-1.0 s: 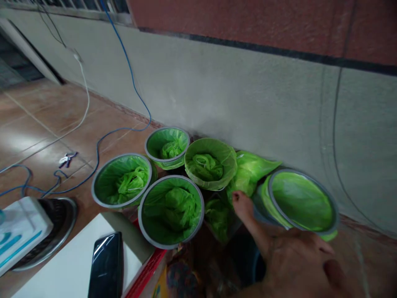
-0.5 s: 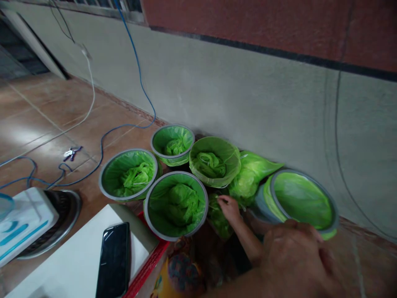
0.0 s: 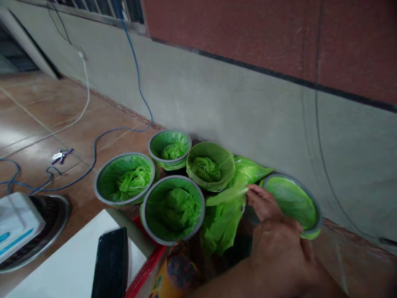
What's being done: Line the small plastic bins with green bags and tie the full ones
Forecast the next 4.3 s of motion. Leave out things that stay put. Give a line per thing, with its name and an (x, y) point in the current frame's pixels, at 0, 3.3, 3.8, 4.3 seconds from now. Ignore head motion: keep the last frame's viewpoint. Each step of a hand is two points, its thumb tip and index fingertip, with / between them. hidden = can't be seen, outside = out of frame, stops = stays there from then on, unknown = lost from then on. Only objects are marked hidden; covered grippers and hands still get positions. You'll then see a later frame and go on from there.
green plastic bag: (223, 217) (273, 220) (284, 284) outside
left hand: (311, 242)/(306, 235) (331, 252)/(306, 232) unknown
right hand: (245, 188)/(244, 186) outside unknown

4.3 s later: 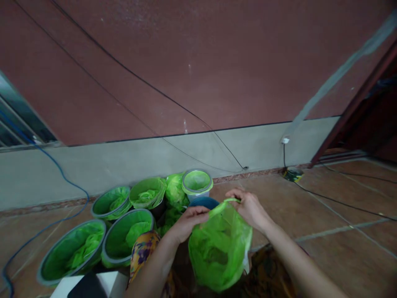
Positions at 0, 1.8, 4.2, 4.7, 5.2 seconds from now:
green plastic bag: (220, 247) (217, 175) (220, 231) (215, 205) (180, 223)
left hand: (211, 220)/(213, 216) (161, 205)/(159, 199) (167, 228)/(169, 211) (128, 194)/(120, 182) (127, 215)/(130, 214)
right hand: (232, 201)/(225, 199) (269, 214)/(267, 216) (273, 211)/(276, 211) unknown

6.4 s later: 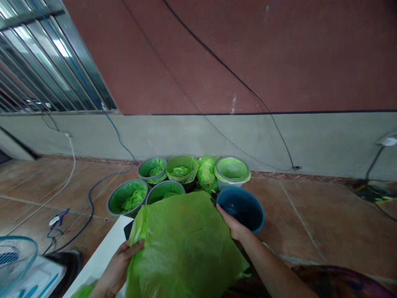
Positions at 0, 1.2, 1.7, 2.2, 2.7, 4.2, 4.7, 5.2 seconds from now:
green plastic bag: (183, 247) (197, 228) (197, 205) (194, 242) (196, 245) (214, 225) (217, 208) (229, 204)
left hand: (149, 246)/(149, 240) (150, 201)/(149, 188) (131, 200)/(128, 199) (136, 213)/(130, 217) (162, 227)/(167, 228) (166, 229)/(171, 207) (177, 199)/(180, 200) (226, 198)/(225, 196)
right hand: (217, 205)/(211, 216) (247, 207)/(239, 197) (270, 193)/(266, 193) (255, 197)/(251, 195) (233, 217)/(228, 223) (273, 227)/(264, 206) unknown

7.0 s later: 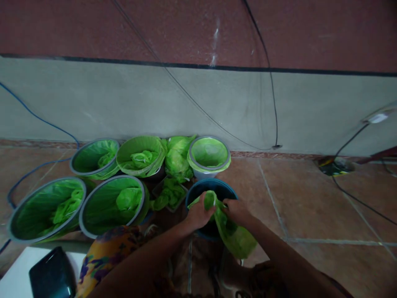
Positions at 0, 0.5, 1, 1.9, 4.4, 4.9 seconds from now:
green plastic bag: (230, 228) (222, 219) (216, 207) (214, 206) (213, 211) (214, 212)
right hand: (224, 208)/(224, 206) (239, 207)/(238, 207) unknown

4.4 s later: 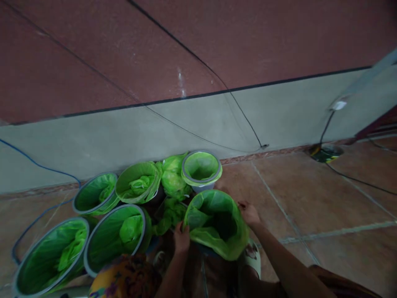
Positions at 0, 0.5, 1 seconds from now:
left hand: (187, 226)/(186, 223) (197, 249)/(196, 242) (204, 255)/(202, 248)
right hand: (239, 205)/(235, 204) (247, 218)/(242, 225) (241, 243)/(240, 241)

